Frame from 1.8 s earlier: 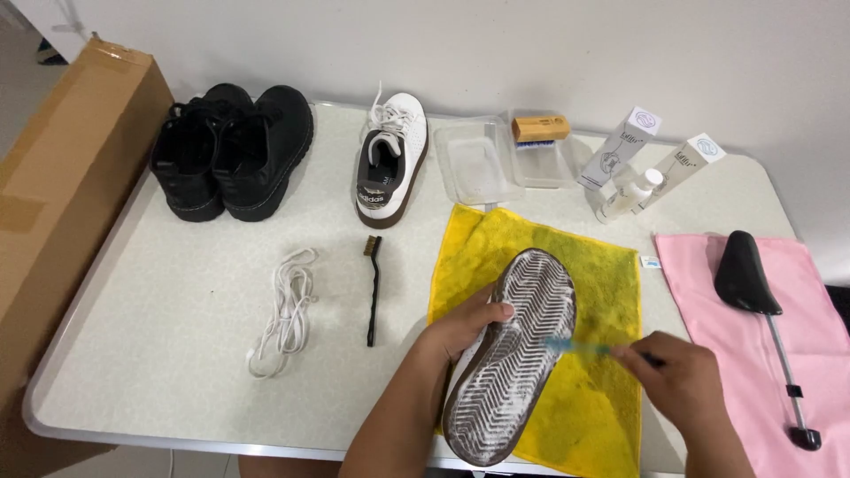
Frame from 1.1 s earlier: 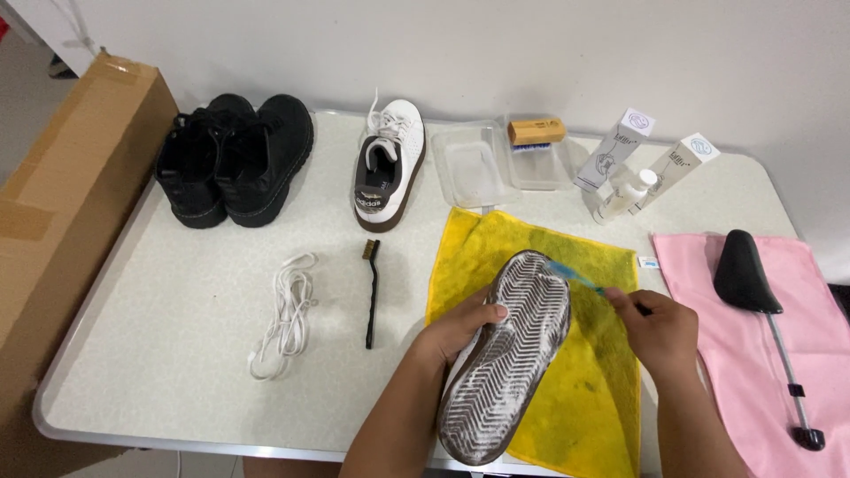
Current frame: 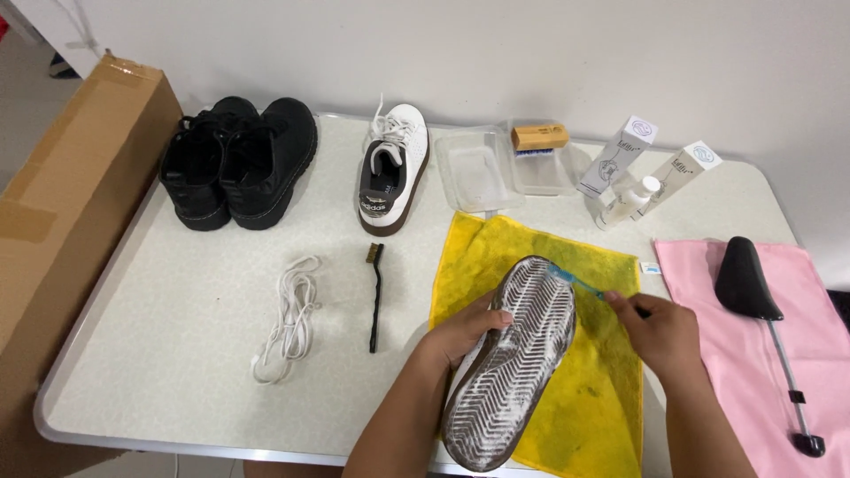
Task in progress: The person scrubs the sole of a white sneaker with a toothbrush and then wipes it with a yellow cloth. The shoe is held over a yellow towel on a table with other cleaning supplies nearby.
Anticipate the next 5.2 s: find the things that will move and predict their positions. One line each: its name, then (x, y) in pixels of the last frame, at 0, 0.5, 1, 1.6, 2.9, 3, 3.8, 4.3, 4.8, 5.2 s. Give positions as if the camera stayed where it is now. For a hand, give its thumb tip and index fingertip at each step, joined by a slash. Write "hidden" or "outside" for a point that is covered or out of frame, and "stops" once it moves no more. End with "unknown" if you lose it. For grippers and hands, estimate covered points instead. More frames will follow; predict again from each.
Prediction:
blue toothbrush: (598, 292) (582, 290) (558, 302) (600, 274) (595, 346) (570, 375) (587, 391) (589, 387) (593, 363) (595, 336)
right hand: (610, 293)/(636, 332) (594, 293)/(608, 318) (572, 302)/(589, 324) (611, 272)/(638, 319) (609, 351)/(634, 386) (584, 384)/(611, 403) (601, 397)/(631, 420) (604, 393)/(622, 406) (605, 368)/(624, 383) (607, 343)/(633, 373)

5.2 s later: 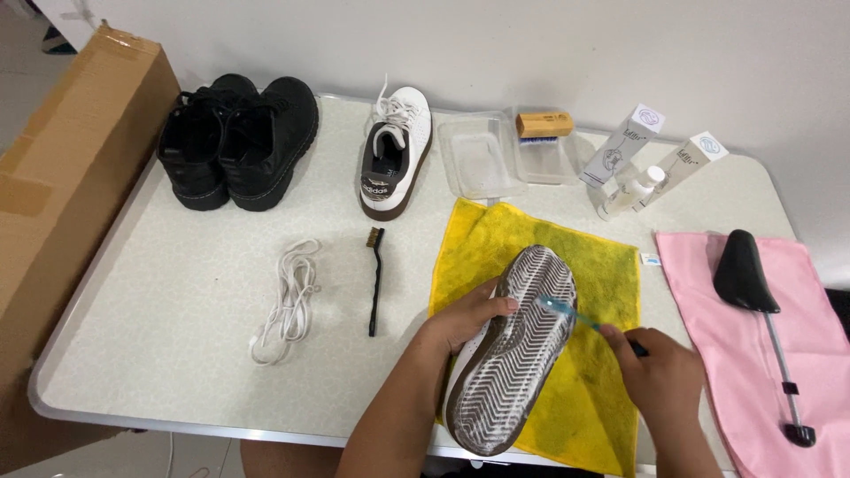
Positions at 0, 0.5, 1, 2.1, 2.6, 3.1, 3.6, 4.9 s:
blue toothbrush: (592, 324) (586, 332) (600, 329) (599, 326) (578, 344) (612, 339) (598, 323) (586, 340)
right hand: (604, 331)/(629, 361) (602, 339)/(622, 357) (614, 336)/(634, 343) (614, 332)/(629, 342) (590, 345)/(582, 370) (609, 357)/(593, 364) (613, 333)/(605, 328) (617, 359)/(612, 356)

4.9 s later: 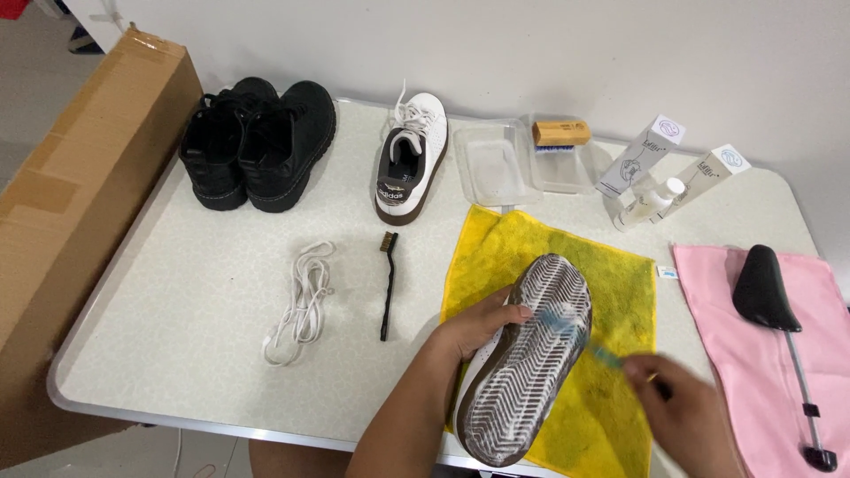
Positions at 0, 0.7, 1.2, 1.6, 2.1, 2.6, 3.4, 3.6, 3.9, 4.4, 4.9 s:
blue toothbrush: (600, 353) (599, 355) (585, 382) (585, 372) (598, 389) (603, 386) (558, 435) (593, 374) (565, 404) (589, 372) (620, 354)
right hand: (633, 374)/(628, 370) (627, 367)/(624, 371) (617, 393)/(612, 397) (615, 390)/(614, 387) (631, 404)/(625, 402) (632, 400)/(625, 400) (582, 434)/(581, 437) (622, 391)/(622, 392) (594, 413)/(588, 418) (627, 392)/(622, 387) (635, 371)/(616, 377)

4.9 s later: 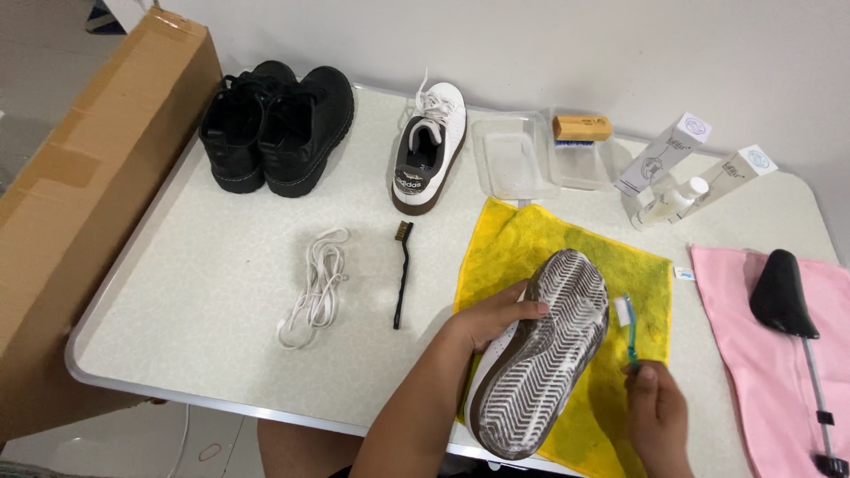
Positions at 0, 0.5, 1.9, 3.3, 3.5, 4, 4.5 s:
blue toothbrush: (632, 352) (599, 355) (596, 365) (592, 367) (604, 358) (577, 412) (571, 388)
left hand: (549, 307)/(557, 287) (534, 271)/(555, 282) (529, 265)/(544, 278) (532, 268)/(549, 281) (531, 267)/(540, 282) stops
right hand: (647, 370)/(626, 375) (621, 366)/(593, 379) (616, 370)/(592, 381) (612, 371)/(591, 380) (622, 369)/(609, 375) (603, 411)/(607, 420) (599, 391)/(597, 397)

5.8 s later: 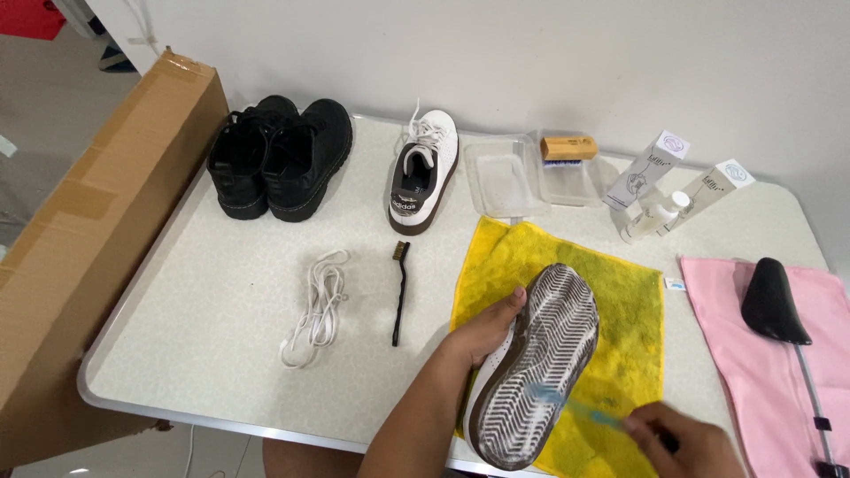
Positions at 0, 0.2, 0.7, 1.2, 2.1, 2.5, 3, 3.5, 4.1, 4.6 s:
white sneaker with soapy brown sole: (535, 366) (535, 365) (529, 366) (528, 367) (538, 350) stops
blue toothbrush: (598, 416) (576, 449) (593, 358) (605, 309) (622, 336) (617, 339) (605, 341) stops
right hand: (624, 424)/(632, 434) (600, 449)/(607, 457) (617, 364)/(614, 371) (623, 313)/(626, 322) (639, 345)/(613, 356) (634, 345)/(607, 360) (627, 346)/(605, 364) (624, 347)/(606, 368) (623, 347)/(613, 375) (621, 345)/(606, 370)

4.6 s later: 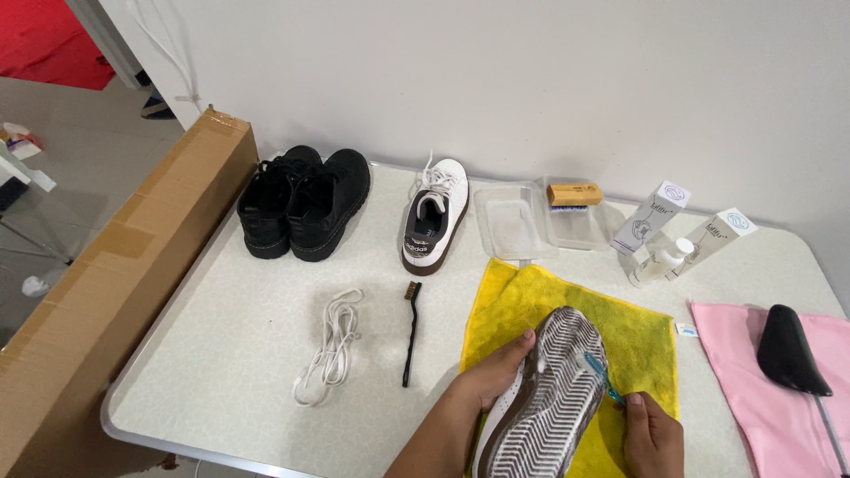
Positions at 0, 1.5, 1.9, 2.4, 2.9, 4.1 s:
blue toothbrush: (614, 393) (616, 346) (610, 338) (629, 352) (618, 370) (609, 343)
left hand: (531, 324)/(552, 339) (546, 349)/(561, 347) (546, 349)/(559, 345) (548, 350)/(557, 348) (545, 344)/(558, 347) (532, 331)/(553, 338)
right hand: (634, 393)/(619, 419) (637, 352)/(652, 375) (630, 342)/(647, 370) (648, 360)/(668, 392) (640, 375)/(651, 393) (627, 347)/(638, 368)

